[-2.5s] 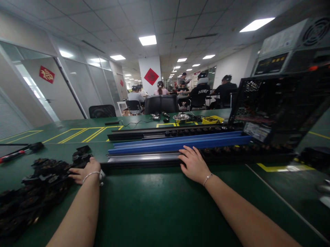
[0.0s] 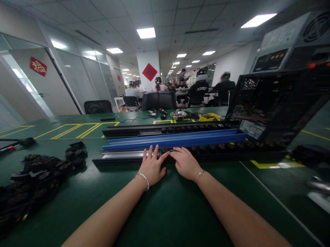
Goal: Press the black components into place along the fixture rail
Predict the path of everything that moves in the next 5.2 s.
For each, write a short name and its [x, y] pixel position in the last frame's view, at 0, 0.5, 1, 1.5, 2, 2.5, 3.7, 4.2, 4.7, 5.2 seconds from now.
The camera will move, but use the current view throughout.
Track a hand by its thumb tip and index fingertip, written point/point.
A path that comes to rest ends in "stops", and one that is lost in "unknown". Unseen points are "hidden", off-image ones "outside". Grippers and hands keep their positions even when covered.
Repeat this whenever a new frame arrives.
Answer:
black plastic socket module: [166, 152] [161, 151] [159, 151] [155, 150] [152, 151] [150, 151] [147, 150] [141, 151] [138, 151] [133, 152]
left hand: [165, 169]/[168, 152] [166, 167]/[167, 150] [164, 166]/[165, 152] [158, 165]/[161, 152] [156, 166]/[158, 152] [155, 166]/[155, 152] [153, 166]/[153, 150] [149, 165]/[148, 150] [147, 164]/[145, 150] [142, 163]/[139, 151]

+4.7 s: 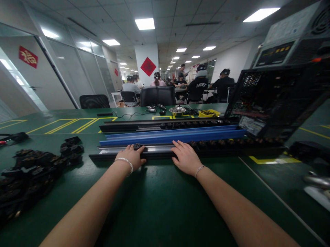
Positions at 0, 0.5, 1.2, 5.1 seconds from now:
black plastic socket module: [137, 147] [131, 147] [125, 148] hidden
left hand: [145, 159]/[143, 146] [141, 158]/[138, 146] [135, 159]/[132, 146] unknown

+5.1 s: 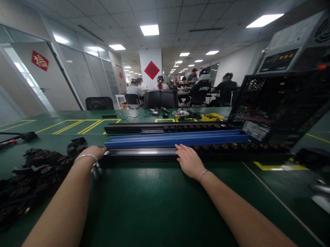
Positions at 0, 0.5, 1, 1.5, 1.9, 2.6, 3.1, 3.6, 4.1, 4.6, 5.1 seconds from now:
black plastic socket module: hidden hidden hidden hidden hidden [187, 149] [187, 149] [185, 149] [179, 150] [174, 150] [171, 150]
right hand: [179, 158]/[176, 156] [179, 158]/[176, 156] [179, 159]/[176, 156] [192, 148]/[192, 142] [192, 149]/[191, 145] [186, 150]/[184, 146] [185, 150]/[189, 144] [184, 150]/[187, 147] [185, 151]/[183, 149] [184, 154]/[178, 151] [182, 157]/[175, 149]

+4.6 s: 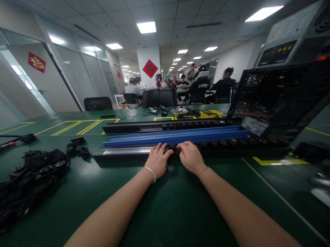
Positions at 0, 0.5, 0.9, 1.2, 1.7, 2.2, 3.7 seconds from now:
black plastic socket module: [172, 148] [169, 148] [168, 147] [167, 147] [165, 147] [161, 147] [151, 147]
left hand: [166, 162]/[172, 151] [165, 162]/[174, 149] [165, 162]/[173, 149] [165, 162]/[172, 149] [165, 161]/[171, 148] [164, 162]/[167, 148] [163, 154]/[157, 147]
right hand: [183, 151]/[177, 148] [180, 154]/[173, 147] [179, 155]/[175, 149] stops

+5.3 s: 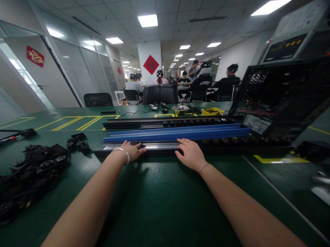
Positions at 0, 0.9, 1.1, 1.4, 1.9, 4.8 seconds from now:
black plastic socket module: [135, 144] [132, 145] [130, 145] [127, 145] [121, 144] hidden
left hand: [147, 148]/[143, 147] [139, 145]/[136, 145] [138, 145]/[134, 145] [135, 144]/[130, 146] [129, 142]/[120, 146] [87, 144]/[87, 148]

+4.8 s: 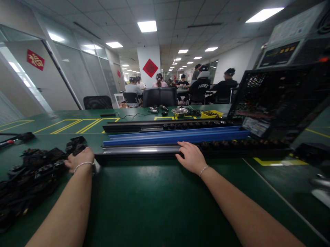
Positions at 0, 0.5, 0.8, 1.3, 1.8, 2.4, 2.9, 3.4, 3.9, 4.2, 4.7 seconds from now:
left hand: [87, 147]/[87, 151] [99, 141]/[94, 137] [161, 149]/[159, 137] [164, 155]/[162, 144] [169, 156]/[162, 143] [173, 155]/[168, 145] stops
right hand: [177, 155]/[178, 153] [178, 152]/[178, 152] [190, 145]/[193, 139] [192, 146]/[193, 139] [193, 146]/[192, 140] [193, 146]/[193, 137] [192, 146]/[194, 136] [192, 145]/[195, 136] [192, 146]/[195, 138] [191, 146]/[193, 139] [189, 146]/[191, 140]

